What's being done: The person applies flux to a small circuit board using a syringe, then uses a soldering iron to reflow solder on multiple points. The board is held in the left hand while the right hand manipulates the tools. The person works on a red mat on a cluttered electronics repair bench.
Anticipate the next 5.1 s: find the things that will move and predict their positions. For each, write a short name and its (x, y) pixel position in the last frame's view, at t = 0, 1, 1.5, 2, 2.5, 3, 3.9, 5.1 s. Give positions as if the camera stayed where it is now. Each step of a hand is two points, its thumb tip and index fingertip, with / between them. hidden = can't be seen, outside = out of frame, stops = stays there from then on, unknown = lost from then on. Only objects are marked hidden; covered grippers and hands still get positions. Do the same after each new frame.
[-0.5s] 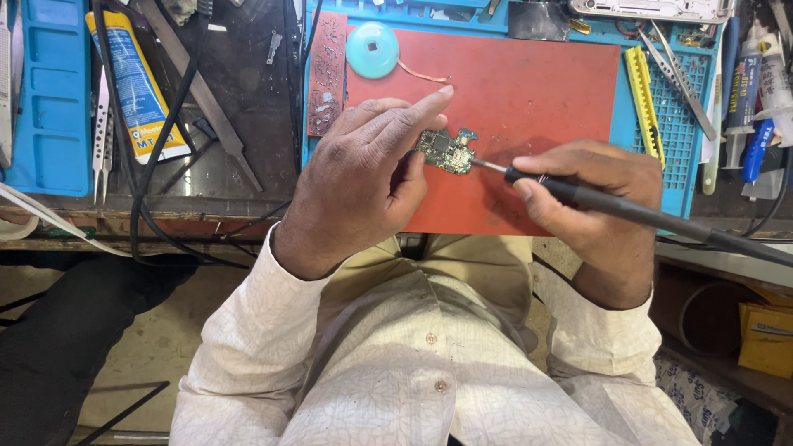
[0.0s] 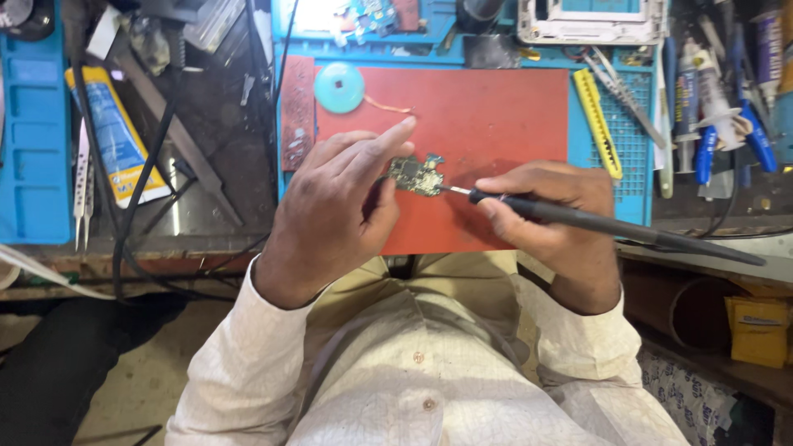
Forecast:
black soldering iron: (576, 218) (574, 215) (505, 227) (389, 230) (393, 226) (502, 218) (569, 233) (572, 223)
small green circuit board: (415, 176) (415, 172) (381, 168) (381, 168) (381, 168) (381, 168) (409, 176) (409, 177)
left hand: (389, 180)/(409, 114) (390, 177)/(408, 118) (270, 180)/(234, 125) (289, 189)/(249, 135) (289, 192)/(244, 133) (279, 189)/(247, 135) (396, 189)/(398, 130) (397, 189)/(400, 128)
right hand: (487, 205)/(486, 182) (492, 200)/(490, 179) (437, 203)/(433, 174) (334, 203)/(320, 169) (339, 201)/(325, 167) (462, 196)/(447, 167) (480, 205)/(485, 186) (482, 197)/(493, 183)

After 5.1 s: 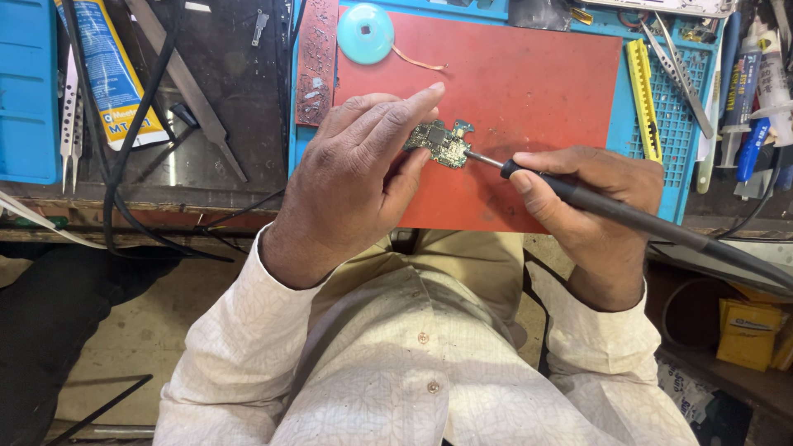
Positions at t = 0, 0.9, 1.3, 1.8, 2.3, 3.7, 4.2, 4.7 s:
black soldering iron: (610, 209) (608, 209) (606, 218) (590, 216) (585, 221) hidden hidden hidden
right hand: (513, 173)/(527, 159) (512, 176)/(523, 157) (510, 187)/(517, 164) (510, 197)/(515, 168) (513, 199)/(515, 174) unknown

